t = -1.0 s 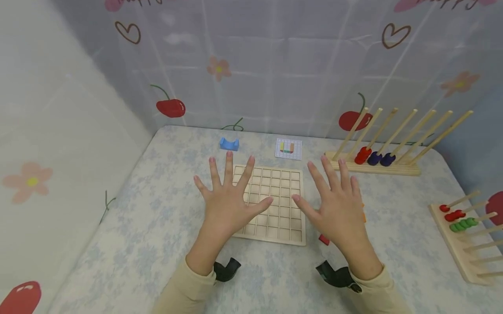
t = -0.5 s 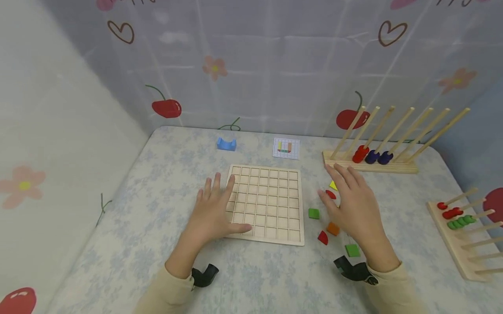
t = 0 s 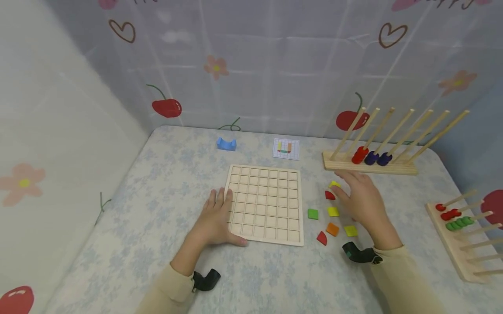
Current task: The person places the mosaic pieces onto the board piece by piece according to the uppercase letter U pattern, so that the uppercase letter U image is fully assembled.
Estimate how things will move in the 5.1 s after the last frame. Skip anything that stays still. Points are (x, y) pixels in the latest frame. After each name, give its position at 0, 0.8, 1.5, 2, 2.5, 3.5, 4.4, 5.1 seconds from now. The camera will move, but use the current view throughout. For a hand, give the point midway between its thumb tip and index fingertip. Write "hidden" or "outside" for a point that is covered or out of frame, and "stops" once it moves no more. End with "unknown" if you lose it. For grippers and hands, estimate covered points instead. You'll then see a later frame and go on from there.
yellow square tile: (334, 184) (334, 185) (331, 184) (304, 175) (267, 173) (248, 174) stops
right hand: (336, 182) (335, 187) (332, 185) (307, 174) (270, 172) (250, 173) (249, 175) (276, 183)

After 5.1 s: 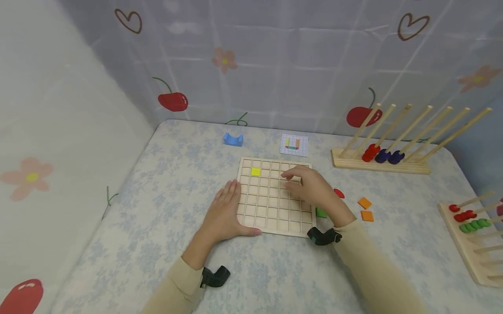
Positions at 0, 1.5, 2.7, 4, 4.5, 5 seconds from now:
yellow square tile: hidden (341, 210) (321, 195) (255, 179) stops
right hand: (285, 181) (343, 211) (323, 196) (258, 177) stops

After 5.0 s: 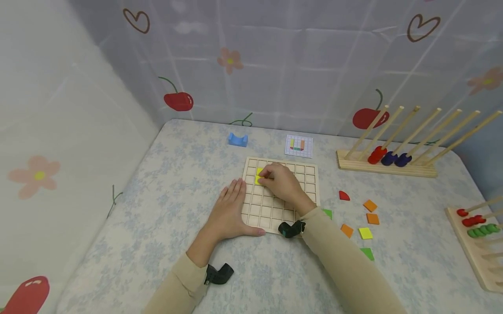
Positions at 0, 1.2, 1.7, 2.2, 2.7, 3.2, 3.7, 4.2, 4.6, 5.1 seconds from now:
yellow square tile: (365, 233) (365, 233) (365, 233) (365, 233) (365, 233) (365, 232) (365, 232) (354, 217) (320, 201) (285, 190)
right hand: (260, 179) (304, 191) (344, 208) (364, 218) (367, 224) (363, 231) (364, 233) (354, 217) (321, 201) (285, 189)

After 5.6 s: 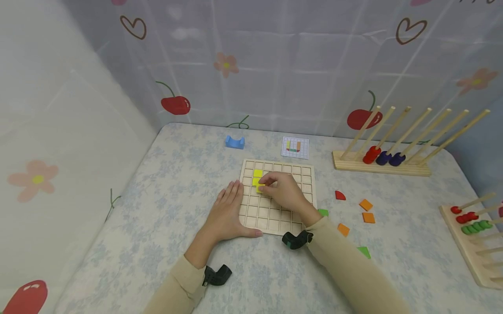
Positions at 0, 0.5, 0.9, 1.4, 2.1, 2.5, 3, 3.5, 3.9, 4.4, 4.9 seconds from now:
right hand: (261, 187) (255, 189) (256, 190) (258, 192) (302, 188) (332, 189) (344, 190) (343, 192) (342, 196) (340, 195) (337, 196)

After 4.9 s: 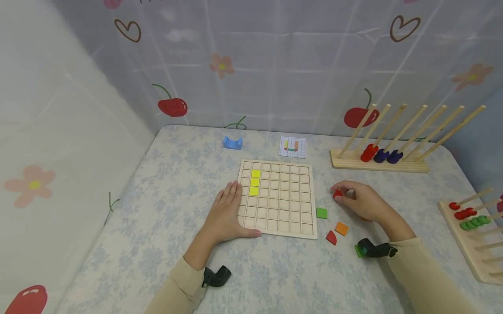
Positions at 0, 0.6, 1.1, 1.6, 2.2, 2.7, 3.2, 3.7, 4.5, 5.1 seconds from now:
red quarter-circle tile: (337, 194) (325, 192) (306, 193) (283, 192) (254, 195) (253, 196) (252, 198) stops
right hand: (335, 195) (322, 195) (305, 196) (282, 196) (254, 199) (252, 200) (252, 201) (255, 203) (255, 202) (264, 201)

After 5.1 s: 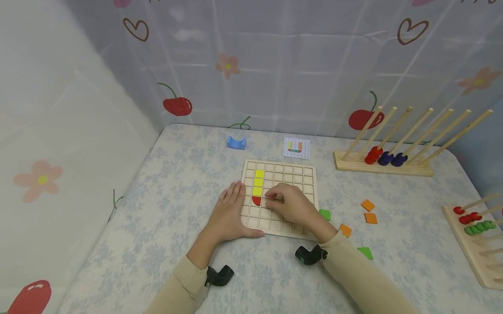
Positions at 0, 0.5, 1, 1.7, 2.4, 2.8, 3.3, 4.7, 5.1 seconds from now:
green square tile: (325, 215) (325, 215) (325, 215) (323, 214) (325, 213) (326, 210) (297, 206) (266, 200) (266, 202)
right hand: (267, 201) (303, 200) (326, 208) (325, 214) (326, 215) (327, 211) (298, 205) (267, 202) (267, 204)

